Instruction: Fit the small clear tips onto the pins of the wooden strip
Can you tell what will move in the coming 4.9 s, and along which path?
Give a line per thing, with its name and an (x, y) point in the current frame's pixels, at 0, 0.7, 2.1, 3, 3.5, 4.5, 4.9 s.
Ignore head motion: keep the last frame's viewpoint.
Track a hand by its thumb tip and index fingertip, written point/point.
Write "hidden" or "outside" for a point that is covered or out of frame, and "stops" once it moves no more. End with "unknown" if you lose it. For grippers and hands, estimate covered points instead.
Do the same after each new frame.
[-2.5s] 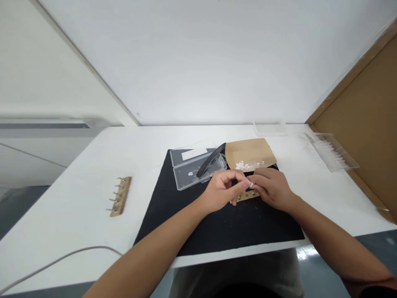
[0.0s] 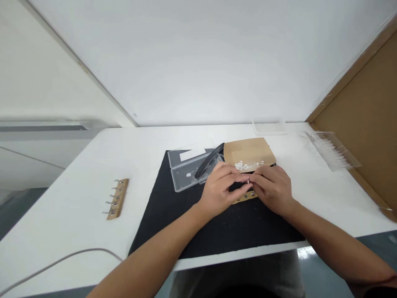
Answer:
small metal pin holder: (249, 180) (249, 185) (248, 198) stops
small metal pin holder: hidden hidden hidden hidden (255, 194) (258, 182) (256, 194)
left hand: (251, 183)/(250, 179) (249, 184)/(251, 183) (247, 199)/(245, 200) (246, 197)/(245, 200) (247, 203)/(246, 199) (252, 206)/(244, 194) (254, 197)/(258, 194)
right hand: (253, 177)/(248, 180) (247, 181)/(244, 185) (254, 205)/(254, 195) (253, 203)/(256, 197) (256, 202)/(259, 195) (257, 186)/(262, 185) (252, 205)/(254, 199)

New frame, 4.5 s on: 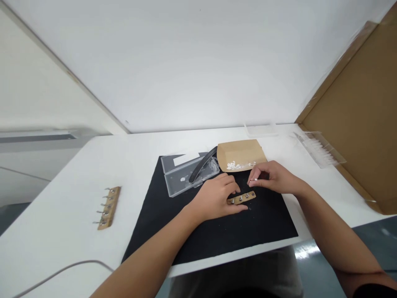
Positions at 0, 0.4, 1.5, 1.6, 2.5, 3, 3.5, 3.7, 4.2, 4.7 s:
small metal pin holder: (250, 182) (248, 193) (247, 191) (245, 188) (245, 182) (244, 181) (243, 183) (243, 182) (241, 185) (241, 186)
left hand: (246, 207)/(238, 195) (246, 197)/(250, 194) (244, 191)/(246, 191) (241, 187)/(244, 187) (244, 184)/(243, 178) (241, 182)/(242, 182) (236, 182)/(238, 184) (237, 181)/(239, 183) (235, 185)/(237, 186) (238, 187)/(237, 188)
right hand: (250, 186)/(255, 185) (245, 205)/(247, 199) (244, 199)/(247, 196) (243, 193)/(245, 195) (247, 186)/(245, 188) (247, 183)/(245, 186) (244, 185)/(244, 186) (243, 185)/(245, 186) (242, 187)/(243, 189) (241, 186)/(247, 197)

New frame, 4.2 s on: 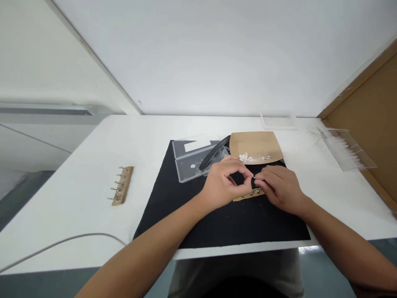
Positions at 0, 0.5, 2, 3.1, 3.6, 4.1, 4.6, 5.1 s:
small metal pin holder: (255, 179) (256, 180) (257, 187) (261, 170) (265, 173) (272, 190) (265, 190) (264, 190)
left hand: (249, 178)/(251, 180) (252, 181)/(251, 182) (260, 188)/(257, 189) (241, 154)/(244, 153) (257, 190)/(254, 174) (257, 205)/(255, 185) (254, 197)/(256, 184) (253, 197)/(254, 185)
right hand: (257, 181)/(256, 183) (257, 180)/(261, 193) (258, 186)/(256, 193) (263, 171)/(259, 167) (265, 175)/(265, 171) (273, 193)/(272, 192) (265, 193)/(264, 190) (268, 190)/(264, 191)

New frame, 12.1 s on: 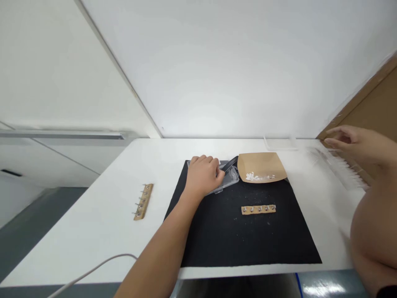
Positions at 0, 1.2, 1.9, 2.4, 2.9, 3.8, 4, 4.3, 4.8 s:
black curved nail file: (227, 166) (201, 141) (195, 138) (203, 139) (220, 143) (238, 155) (238, 154) (232, 151) (215, 145)
small clear nail tip: hidden hidden hidden hidden (224, 166) (241, 167) (238, 165) (240, 166) (230, 160)
left hand: (218, 168)/(216, 171) (199, 152)/(197, 147) (194, 150)/(191, 145) (201, 152)/(197, 147) (215, 161)/(221, 151) (236, 173)/(241, 169) (237, 172)/(241, 169) (238, 168)/(240, 168) (228, 161)/(228, 160)
right hand: (322, 143)/(324, 137) (222, 177)/(219, 177) (222, 186)/(218, 186) (227, 175)/(226, 180) (226, 167)/(228, 170) (240, 172)/(243, 161) (241, 175)/(240, 166) (243, 169)/(239, 166) (231, 160)/(235, 163)

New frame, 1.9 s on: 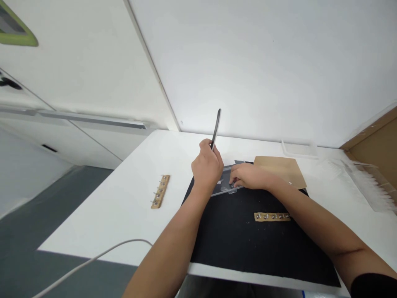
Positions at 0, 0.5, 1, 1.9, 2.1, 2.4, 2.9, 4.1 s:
black curved nail file: (215, 136) (222, 138) (238, 143) (258, 157) (257, 156) (252, 153) (235, 145) (236, 151)
small clear nail tip: hidden hidden (241, 167) (261, 171) (259, 169) (260, 170) (250, 162) (246, 161)
left hand: (213, 148)/(210, 142) (220, 151)/(216, 145) (232, 161)/(238, 151) (255, 176)/(260, 172) (257, 176)/(260, 173) (259, 171)/(259, 172) (248, 163)/(247, 161) (243, 162)/(239, 168)
right hand: (235, 186)/(232, 186) (242, 176)/(240, 181) (243, 168)/(245, 172) (261, 177)/(263, 164) (262, 180)/(260, 169) (265, 173)/(259, 169) (252, 162)/(254, 165) (248, 160)/(253, 164)

